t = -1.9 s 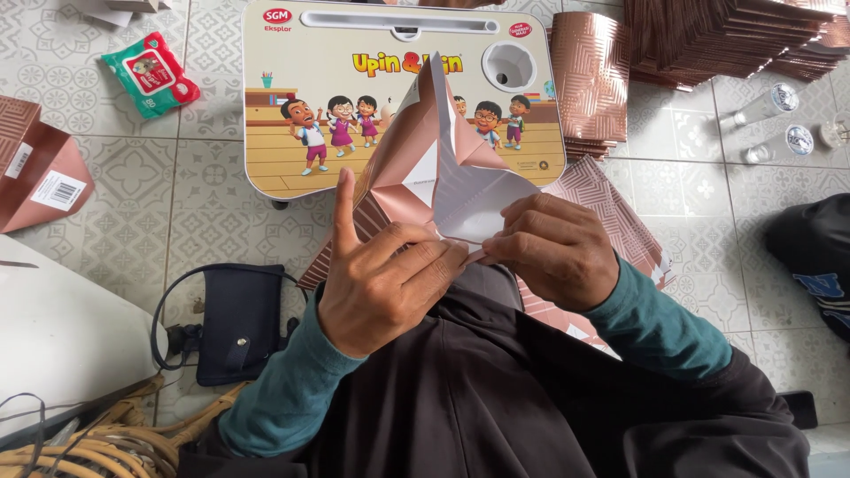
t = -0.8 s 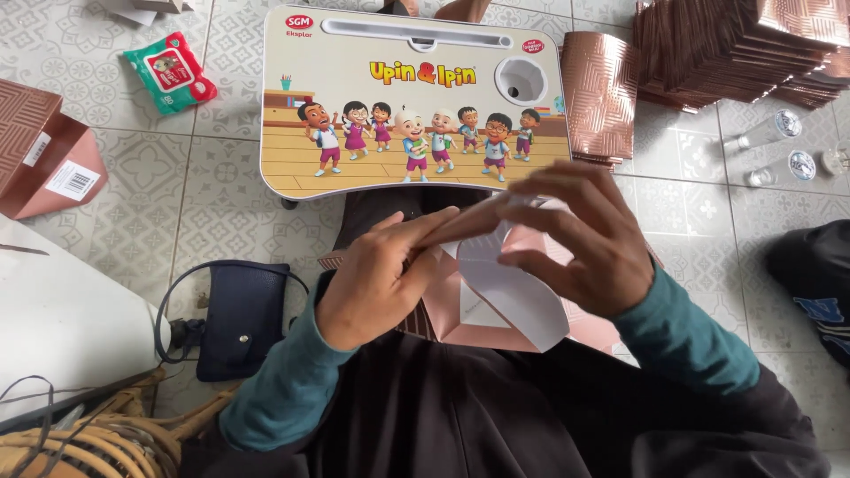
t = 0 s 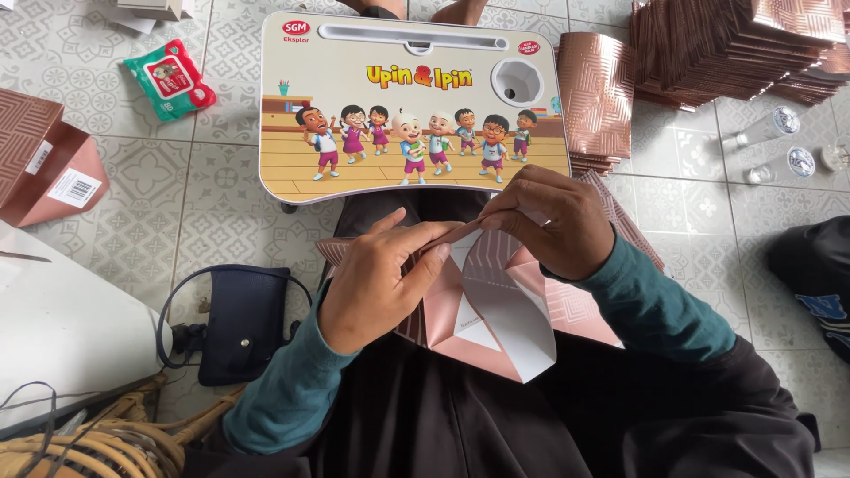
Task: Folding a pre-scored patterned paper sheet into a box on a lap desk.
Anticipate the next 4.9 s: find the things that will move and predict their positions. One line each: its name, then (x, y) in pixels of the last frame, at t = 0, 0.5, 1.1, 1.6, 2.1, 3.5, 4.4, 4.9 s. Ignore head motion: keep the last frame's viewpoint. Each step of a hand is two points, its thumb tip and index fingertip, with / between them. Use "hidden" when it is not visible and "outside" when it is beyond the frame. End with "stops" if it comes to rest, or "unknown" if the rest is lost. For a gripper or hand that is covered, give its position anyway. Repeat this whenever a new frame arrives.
rose-gold patterned paper bag: (454, 289) (460, 285) (457, 286) (454, 288) (449, 248) (423, 108) (449, 110) (441, 115)
left hand: (443, 247)/(464, 228) (439, 241)/(456, 234) (438, 242)/(457, 236) (439, 244)/(459, 231) (371, 251)/(380, 214) (411, 233)/(324, 135) (393, 170)/(397, 124) (390, 169)/(401, 149)
right hand: (485, 218)/(485, 215) (488, 214)/(482, 204) (463, 222)/(465, 228) (492, 209)/(494, 222) (539, 139)/(535, 144) (528, 131)/(535, 125) (499, 174)/(501, 135) (500, 166)/(489, 155)

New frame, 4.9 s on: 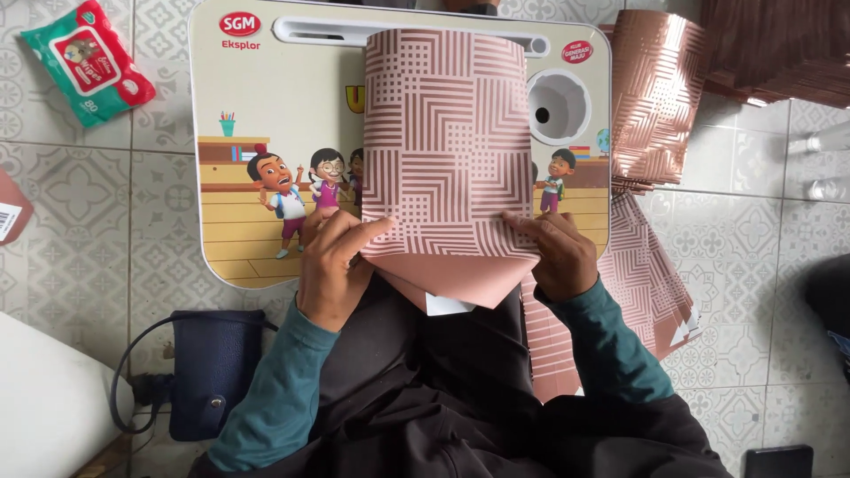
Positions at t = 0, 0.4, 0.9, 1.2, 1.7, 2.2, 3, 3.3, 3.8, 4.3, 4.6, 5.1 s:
rose-gold patterned paper bag: (448, 166) (446, 168) (445, 173) (447, 176) (446, 170) (443, 171) (442, 175) (445, 174) (448, 175) (447, 176) (457, 178) (459, 184)
left hand: (378, 238)/(391, 221) (369, 232)/(387, 225) (386, 224)/(392, 232) (377, 228)/(397, 220) (392, 233)/(394, 229) (384, 229)/(391, 224) (401, 252)/(389, 248) (399, 241)/(396, 243) (394, 238)/(394, 240) (399, 221)/(387, 213) (402, 245)/(394, 243) (400, 219)/(390, 215)
right hand: (522, 232)/(509, 221) (523, 230)/(509, 218) (514, 228)/(499, 226) (508, 233)/(499, 223) (519, 225)/(525, 225) (524, 218)/(525, 216) (527, 221)/(532, 210) (519, 234)/(531, 217) (515, 237)/(519, 224) (529, 217)/(532, 222) (506, 258)/(507, 239) (518, 226)/(518, 243)

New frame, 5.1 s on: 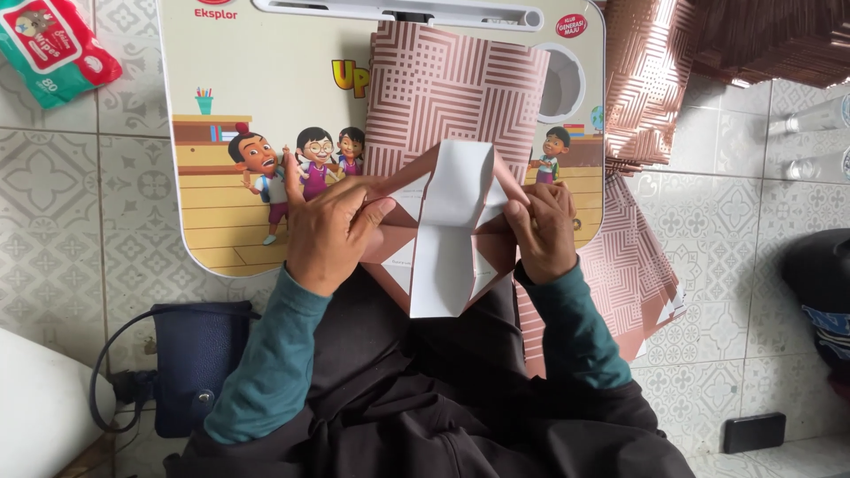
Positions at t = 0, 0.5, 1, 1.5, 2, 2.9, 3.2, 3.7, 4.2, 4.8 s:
left hand: (393, 199)/(382, 196) (397, 195)/(359, 161) (429, 244)/(412, 189) (447, 253)/(415, 202) (460, 263)/(437, 207) (427, 245)/(440, 215) (434, 216)/(441, 189) (409, 199)/(424, 168) (408, 197)/(410, 145) (398, 200)/(416, 183)
right hand: (514, 205)/(513, 223) (509, 193)/(539, 177) (461, 258)/(482, 197) (453, 273)/(476, 198) (499, 255)/(492, 226) (441, 283)/(443, 235) (440, 279)/(442, 234) (444, 274)/(442, 230) (518, 198)/(504, 184) (506, 194)/(509, 184)

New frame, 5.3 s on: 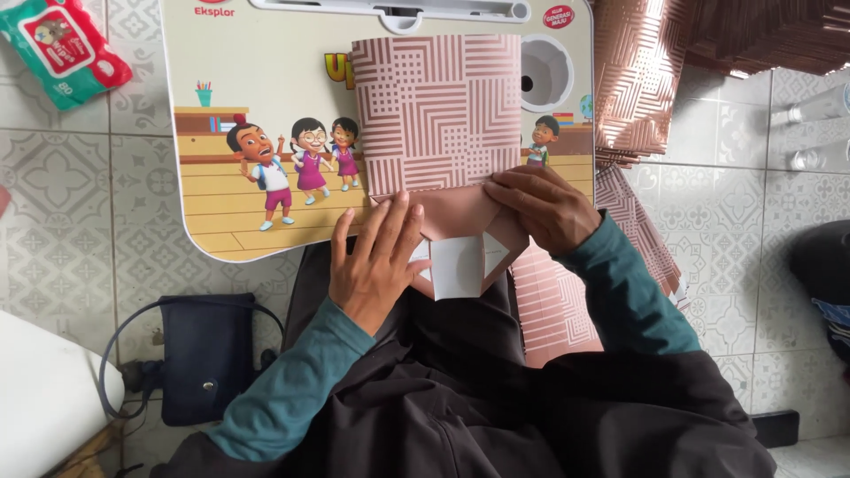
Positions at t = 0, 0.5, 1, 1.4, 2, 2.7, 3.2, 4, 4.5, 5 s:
rose-gold patterned paper bag: (441, 159) (440, 155) (438, 158) (441, 160) (411, 107) (406, 96) (410, 100) (410, 103) (410, 107) (408, 97)
left hand: (436, 256)/(418, 208) (427, 249)/(415, 212) (423, 255)/(416, 217) (430, 296)/(425, 217) (383, 244)/(402, 172) (399, 185)/(366, 181) (386, 171)/(401, 156) (409, 196)/(444, 159) (409, 186)/(442, 152) (408, 194)/(443, 153)
right hand: (515, 197)/(485, 187) (456, 234)/(467, 193) (414, 243)/(415, 195) (507, 223)/(500, 185) (465, 254)/(478, 178) (460, 184)/(475, 183) (451, 170)/(469, 163) (369, 242)/(361, 214) (483, 216)/(478, 200) (451, 187)/(448, 157)

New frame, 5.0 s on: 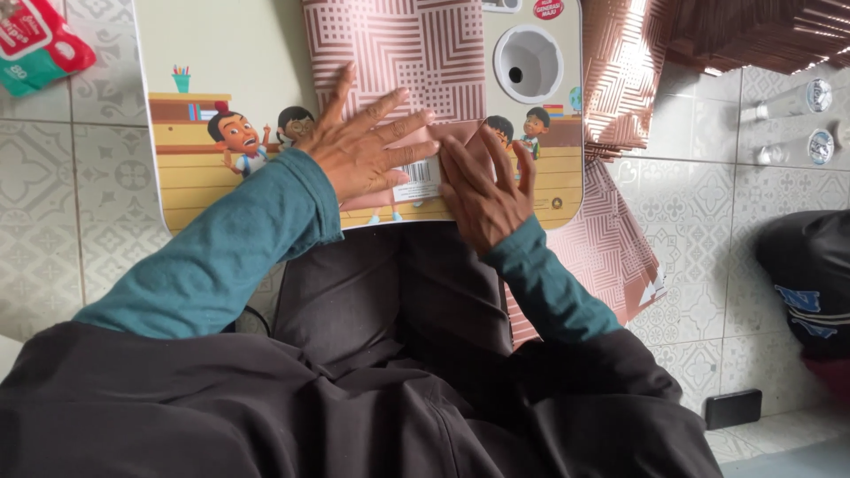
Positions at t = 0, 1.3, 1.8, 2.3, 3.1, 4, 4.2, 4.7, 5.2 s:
rose-gold patterned paper bag: (401, 86) (399, 89) (399, 73) (402, 75) (400, 68) (432, 35) (408, 34) (376, 47) (645, 76)
left hand: (401, 186)/(436, 145) (350, 210)/(362, 175) (343, 239)/(342, 204) (370, 202)/(329, 160) (457, 210)/(422, 138) (295, 182)/(296, 162) (256, 173)/(266, 163) (290, 165)/(300, 170) (610, 136)/(602, 83)
right hand: (446, 179)/(443, 148) (409, 195)/(399, 151) (410, 192)/(400, 150) (408, 193)/(397, 151) (476, 166)/(512, 107) (437, 159)/(432, 129) (469, 141)/(459, 142) (468, 136)/(457, 136) (723, 131)/(734, 114)

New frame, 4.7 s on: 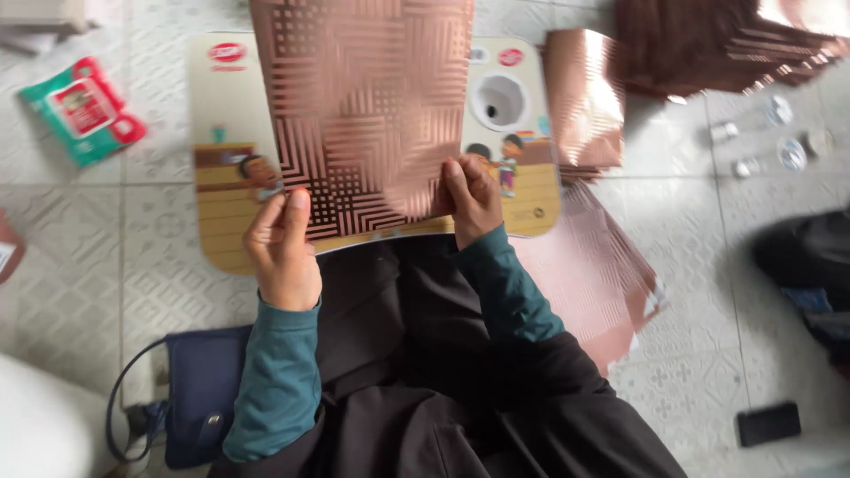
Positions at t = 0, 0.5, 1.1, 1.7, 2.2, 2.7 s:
rose-gold patterned paper bag: (369, 106) (601, 111) (578, 104) (551, 113) (547, 129) (547, 129)
left hand: (300, 197)/(309, 201) (569, 158)/(554, 117) (566, 150)/(555, 120) (542, 163)/(539, 128) (548, 232)/(556, 203) (539, 260)/(533, 234)
right hand: (448, 167)/(439, 169) (672, 147)/(680, 134) (632, 133)/(636, 125) (595, 146)/(602, 138) (613, 218)/(634, 207) (617, 328)/(634, 333)

